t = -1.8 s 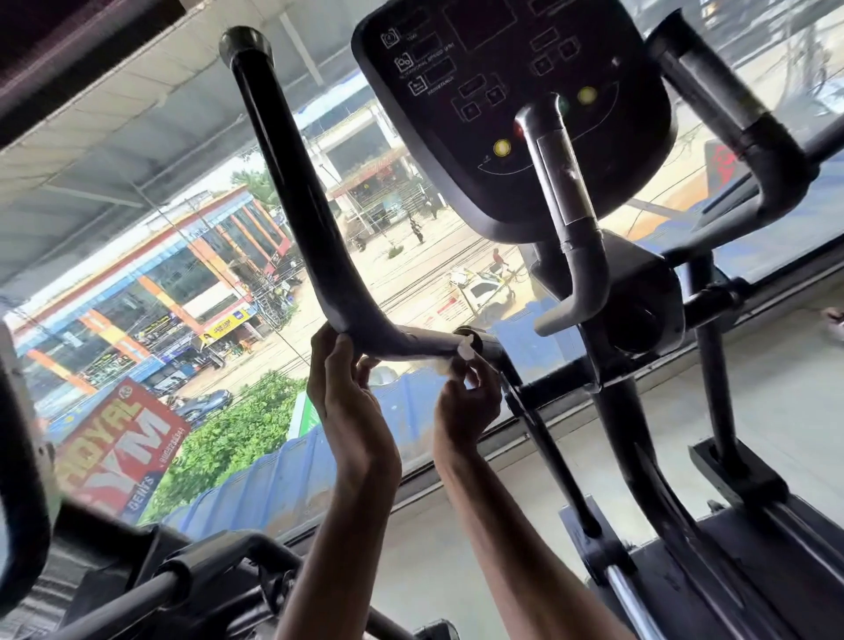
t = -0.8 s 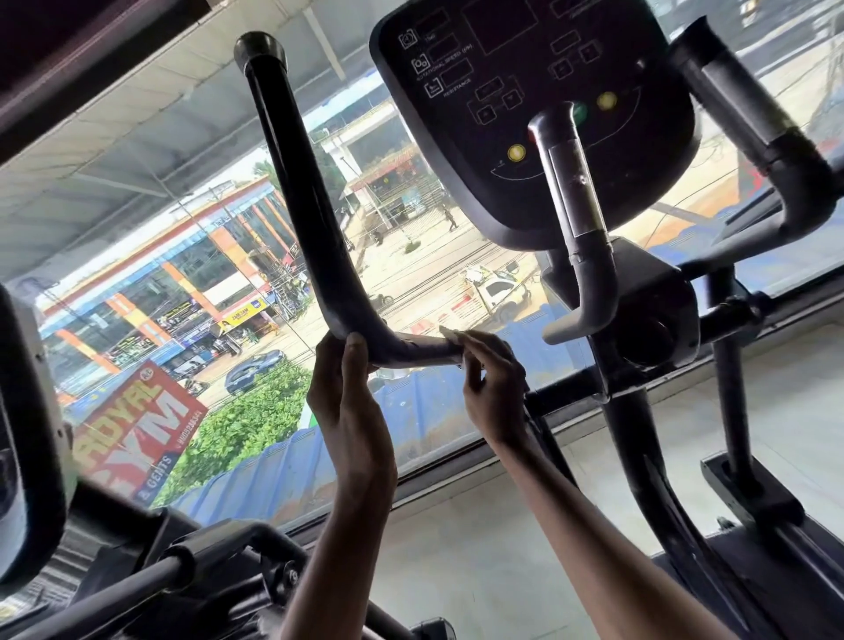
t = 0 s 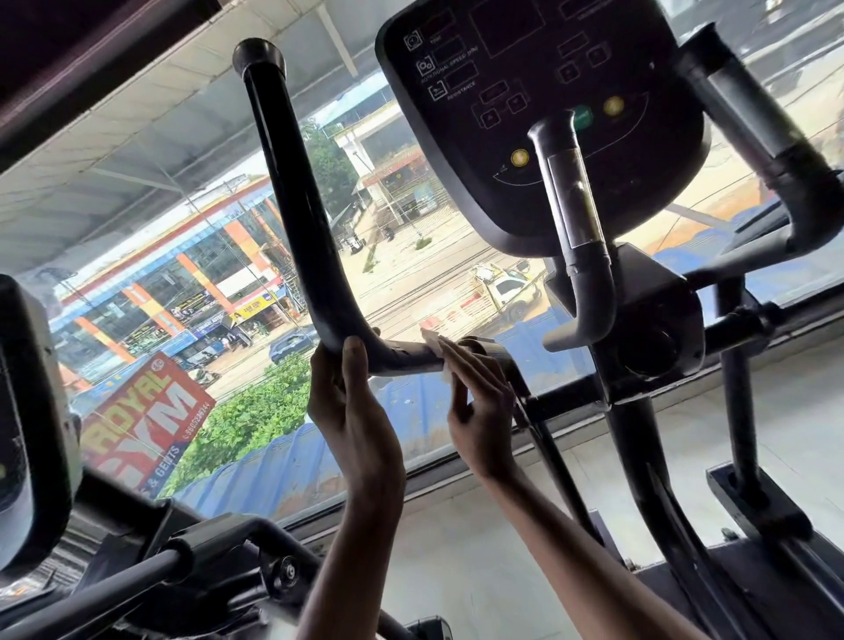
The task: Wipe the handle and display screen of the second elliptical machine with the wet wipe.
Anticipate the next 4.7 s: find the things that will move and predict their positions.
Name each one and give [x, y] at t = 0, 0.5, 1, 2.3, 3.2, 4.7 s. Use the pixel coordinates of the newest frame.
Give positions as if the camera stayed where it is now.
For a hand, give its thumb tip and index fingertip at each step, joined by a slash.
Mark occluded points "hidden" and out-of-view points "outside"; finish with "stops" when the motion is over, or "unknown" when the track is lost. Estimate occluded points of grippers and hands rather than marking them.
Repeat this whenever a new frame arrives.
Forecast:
white wet wipe: [431, 340] [430, 343] [459, 341] [389, 335] [333, 248] [259, 51]
left hand: [354, 346]/[370, 348] [352, 347]/[370, 348] [354, 348]/[371, 351] [345, 354]/[348, 339] [319, 293]/[299, 260] [275, 215]/[287, 203]
right hand: [458, 368]/[449, 343] [456, 380]/[452, 347] [474, 361]/[460, 334] [404, 353]/[397, 326] [340, 266]/[340, 237] [261, 66]/[253, 46]

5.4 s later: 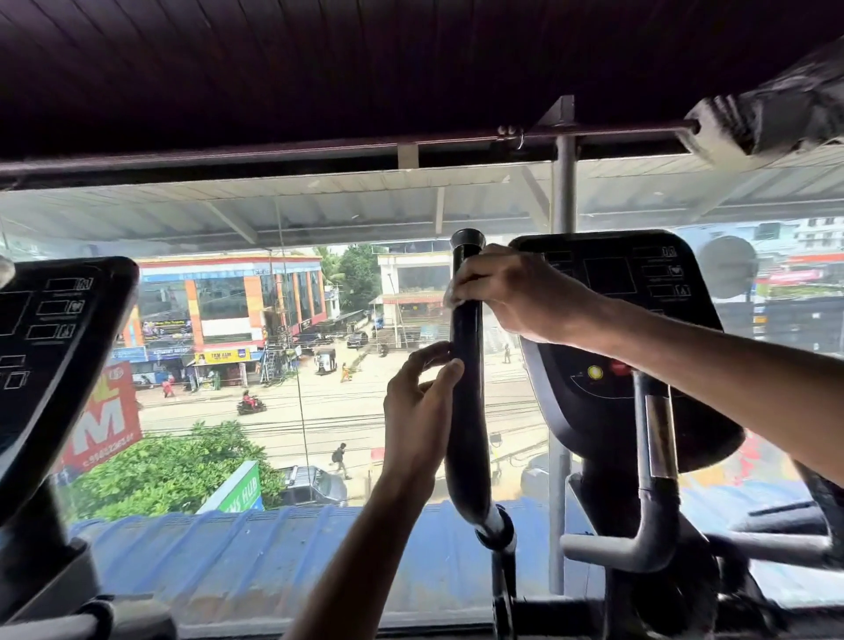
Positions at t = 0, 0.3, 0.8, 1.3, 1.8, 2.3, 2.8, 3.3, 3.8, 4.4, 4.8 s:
white wet wipe: [452, 292] [450, 288] [447, 323] [444, 360] [441, 379] [445, 355] [438, 410] [448, 278] [445, 359] [441, 534] [436, 531]
left hand: [458, 366]/[461, 346] [456, 366]/[458, 344] [450, 378]/[461, 366] [443, 434]/[461, 461] [470, 489]/[473, 465] [478, 506]/[468, 474] [486, 521]/[467, 471] [461, 497]/[467, 473] [461, 502]/[464, 471] [437, 560]/[429, 499] [415, 549]/[421, 549]

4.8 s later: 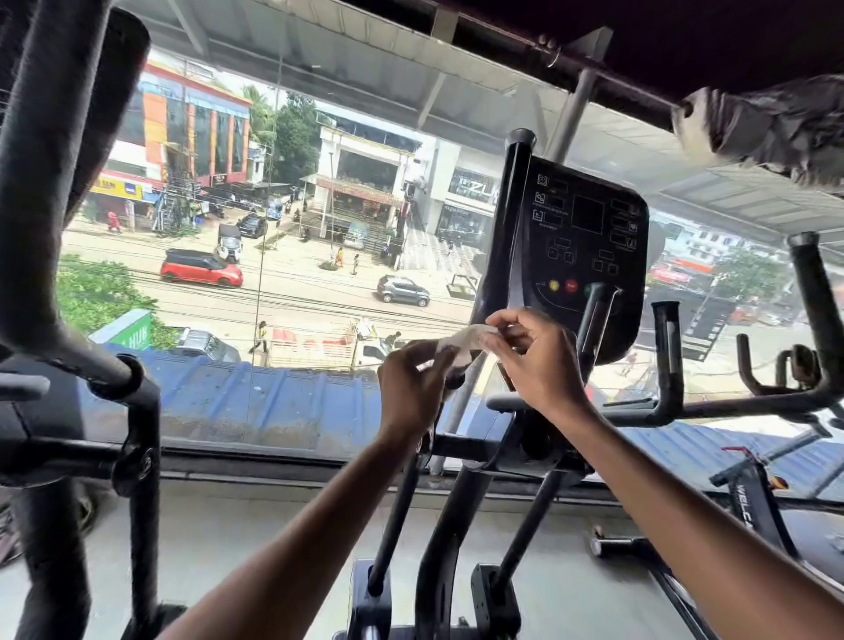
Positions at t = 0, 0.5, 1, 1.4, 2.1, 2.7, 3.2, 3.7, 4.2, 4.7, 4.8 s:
white wet wipe: [468, 340] [456, 334] [463, 335] [451, 350] [446, 354] [448, 346] [453, 344] [466, 326] [482, 296] stops
left hand: [452, 348]/[453, 350] [457, 325]/[456, 333] [453, 345]/[463, 342] [450, 368]/[453, 342] [444, 373]/[446, 348] [449, 359]/[453, 343] [460, 370]/[457, 341] [460, 355]/[462, 329] [479, 304]/[480, 297] [471, 312]/[476, 298] [470, 313]/[478, 302]
right hand: [483, 335]/[489, 323] [511, 322]/[505, 318] [507, 328]/[503, 323] [484, 351]/[487, 342] [485, 352]/[485, 353] [486, 353]/[485, 351] [486, 352]/[485, 350] [496, 343]/[487, 342] [503, 333]/[492, 327] stops

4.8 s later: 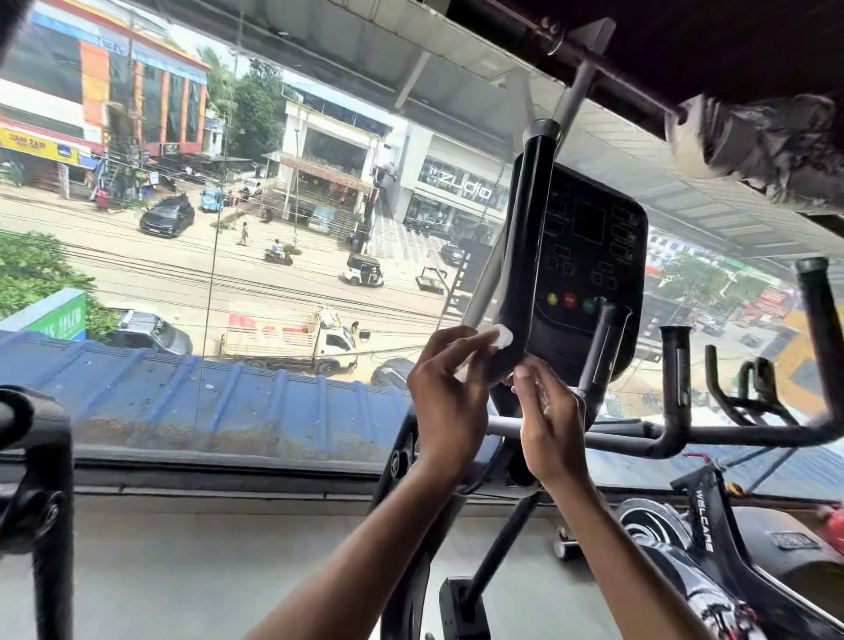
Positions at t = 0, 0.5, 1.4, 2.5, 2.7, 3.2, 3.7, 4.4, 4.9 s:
white wet wipe: [498, 335] [485, 356] [437, 391] [494, 461] [517, 483] [588, 511] [606, 479] [627, 383] [620, 337]
left hand: [483, 347]/[493, 334] [464, 370]/[475, 363] [430, 400]/[438, 386] [500, 454]/[494, 464] [523, 480]/[515, 484] [598, 506]/[592, 496] [577, 463]/[592, 461] [610, 382]/[619, 375] [591, 369]/[603, 372]
right hand: [522, 370]/[505, 367] [522, 368]/[506, 377] [523, 374]/[504, 368] [487, 465]/[496, 454] [507, 500]/[514, 480] [597, 505]/[591, 512] [636, 459]/[614, 453] [610, 386]/[627, 384] [619, 342]/[626, 333]

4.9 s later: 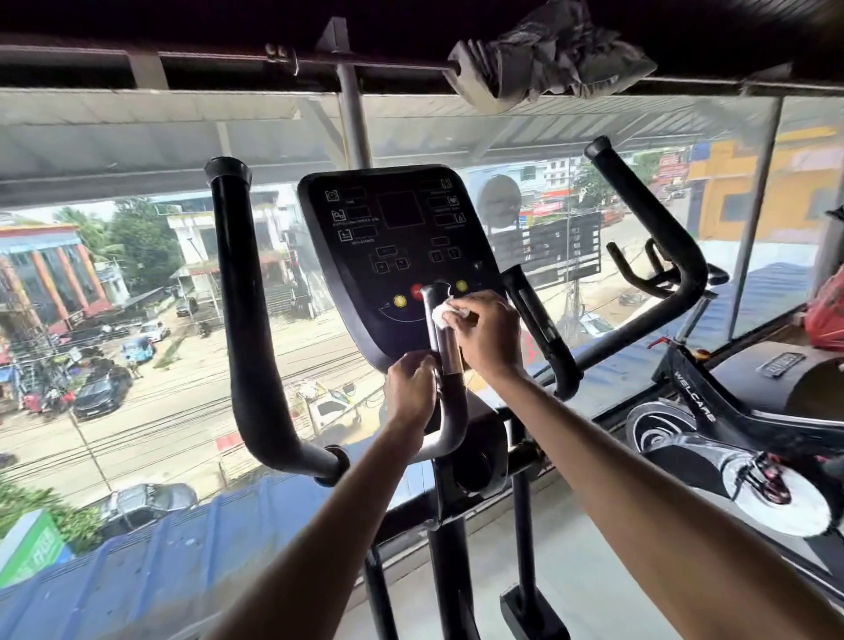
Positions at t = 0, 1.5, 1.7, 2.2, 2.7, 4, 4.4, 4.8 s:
white wet wipe: [448, 314] [441, 358] [444, 349] [451, 382] [442, 298] [421, 279] [439, 322] [439, 330]
left hand: [433, 363]/[448, 359] [434, 402]/[453, 394] [433, 392]/[455, 390] [433, 391]/[452, 397] [436, 376]/[453, 379] [438, 373]/[455, 375] [431, 382]/[447, 384] [429, 378]/[447, 384]
right hand: [450, 320]/[452, 308] [442, 367]/[444, 370] [446, 362]/[444, 359] [460, 380]/[460, 373] [448, 300]/[452, 298] [424, 282]/[425, 282] [449, 328]/[447, 322] [443, 339]/[441, 334]

